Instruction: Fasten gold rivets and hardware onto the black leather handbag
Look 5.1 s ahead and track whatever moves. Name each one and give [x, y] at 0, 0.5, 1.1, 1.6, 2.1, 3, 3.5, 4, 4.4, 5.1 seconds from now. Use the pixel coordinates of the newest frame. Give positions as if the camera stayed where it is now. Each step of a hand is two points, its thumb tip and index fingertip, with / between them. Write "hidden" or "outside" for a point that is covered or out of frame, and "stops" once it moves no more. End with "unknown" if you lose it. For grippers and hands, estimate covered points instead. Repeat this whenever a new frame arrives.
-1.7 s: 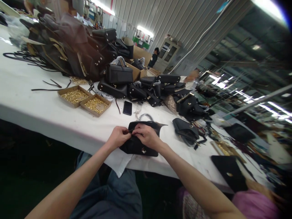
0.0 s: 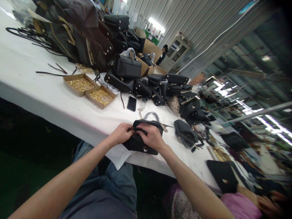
black leather handbag with gold clasp: [144, 137] [144, 137] [144, 139] [145, 138] [146, 138] [149, 139] [149, 139] [152, 140] [152, 141] [149, 140]
left hand: [134, 131]/[132, 136] [133, 132]/[133, 136] [135, 133]/[134, 136] [133, 131]/[133, 135] [134, 133]/[134, 133] [142, 138]/[142, 129] [137, 133]/[135, 135] [141, 134]/[140, 137] [142, 135]/[140, 136] [132, 153]/[134, 130]
right hand: [139, 131]/[136, 128] [139, 132]/[137, 129] [138, 134]/[135, 131] [139, 133]/[135, 131] [138, 133]/[135, 132] [149, 138]/[143, 127] [165, 143]/[160, 140] [171, 146]/[163, 144] [162, 146]/[157, 141] [140, 134]/[137, 132]

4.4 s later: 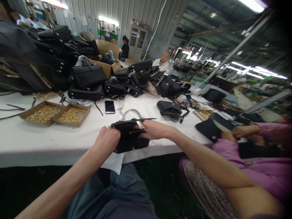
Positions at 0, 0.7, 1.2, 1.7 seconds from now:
left hand: [119, 135]/[119, 137] [118, 156]/[111, 134] [124, 148]/[115, 135] [124, 152]/[117, 134]
right hand: [141, 136]/[135, 133] [116, 136]/[113, 135] [119, 134]/[115, 133] [117, 135]/[112, 135]

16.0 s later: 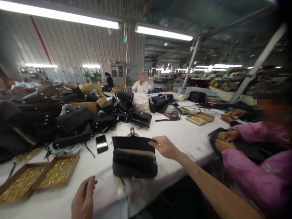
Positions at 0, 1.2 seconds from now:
black leather handbag with gold clasp: [135, 158] [128, 169]
left hand: [93, 181]/[98, 181] [115, 179]/[114, 170]
right hand: [148, 142]/[154, 149] [132, 178]/[130, 174]

